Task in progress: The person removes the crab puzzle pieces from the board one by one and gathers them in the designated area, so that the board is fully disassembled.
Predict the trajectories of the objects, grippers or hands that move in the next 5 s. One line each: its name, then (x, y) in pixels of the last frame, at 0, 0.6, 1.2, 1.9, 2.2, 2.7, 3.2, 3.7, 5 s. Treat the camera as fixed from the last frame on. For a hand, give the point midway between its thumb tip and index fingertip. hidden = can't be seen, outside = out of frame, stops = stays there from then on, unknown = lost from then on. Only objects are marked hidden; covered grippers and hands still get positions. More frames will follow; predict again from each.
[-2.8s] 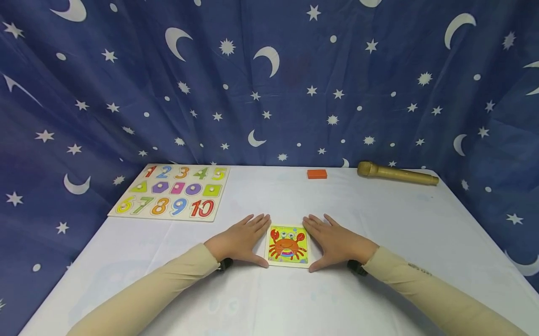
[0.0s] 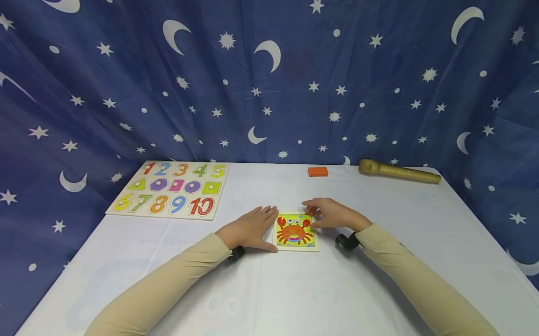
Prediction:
puzzle piece with open red claw: (283, 220) (283, 220) (283, 220) (283, 220) (283, 220) (283, 220) (283, 220) (283, 220) (304, 200)
right hand: (304, 217) (298, 217) (304, 218) (299, 217) (296, 218) (292, 220) (289, 220) (285, 219) (306, 201)

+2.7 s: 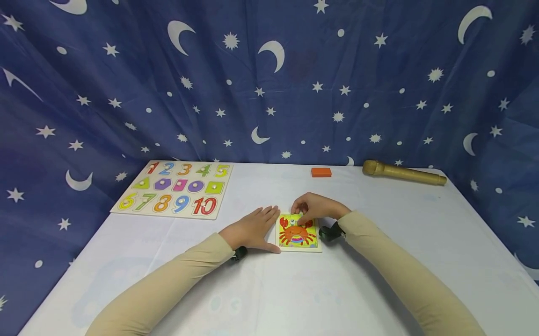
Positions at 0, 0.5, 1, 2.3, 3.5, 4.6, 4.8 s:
puzzle piece with open red claw: (285, 221) (285, 221) (286, 220) (307, 201) (346, 196) stops
right hand: (294, 220) (291, 220) (288, 220) (309, 202) (348, 195) (338, 198) (323, 205)

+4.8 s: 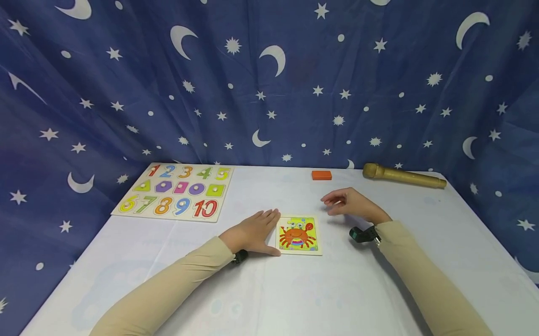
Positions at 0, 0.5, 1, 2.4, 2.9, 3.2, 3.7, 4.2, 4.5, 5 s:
right hand: (324, 207) (296, 220) stops

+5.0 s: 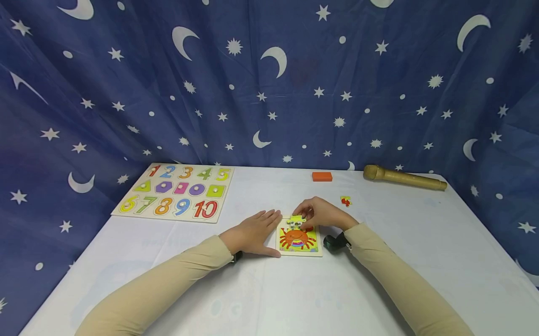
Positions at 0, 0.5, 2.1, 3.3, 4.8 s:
yellow puzzle piece with crab eyes: (295, 220) (303, 223) (363, 201) stops
right hand: (295, 223) (303, 223) (362, 202) (361, 202) (356, 200)

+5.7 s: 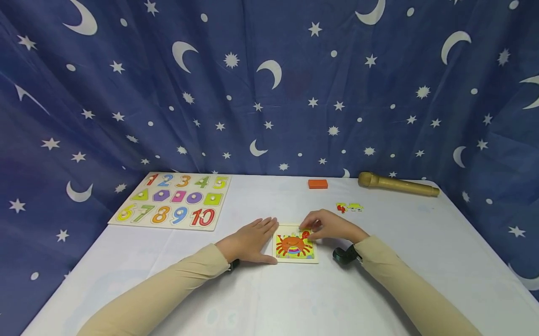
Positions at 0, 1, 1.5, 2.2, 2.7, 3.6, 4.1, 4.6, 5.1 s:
puzzle piece with round red claw: (306, 232) (306, 232) (305, 231) (305, 231) (305, 230) (325, 240) (363, 228) (379, 211) (373, 208)
right hand: (302, 235) (301, 237) (302, 233) (305, 231) (306, 231) (325, 240) (362, 229) (379, 211) (372, 208)

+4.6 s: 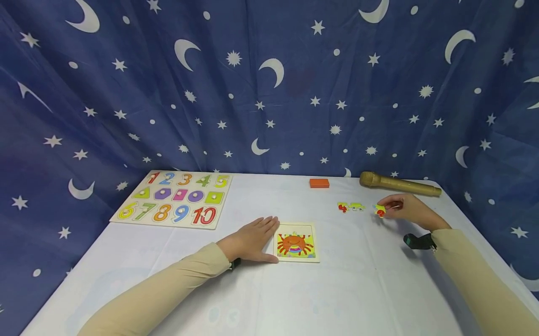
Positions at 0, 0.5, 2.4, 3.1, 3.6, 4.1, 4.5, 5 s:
right hand: (380, 211) (374, 208) (370, 208) (375, 202) (366, 202) (321, 214) (297, 226) (286, 238)

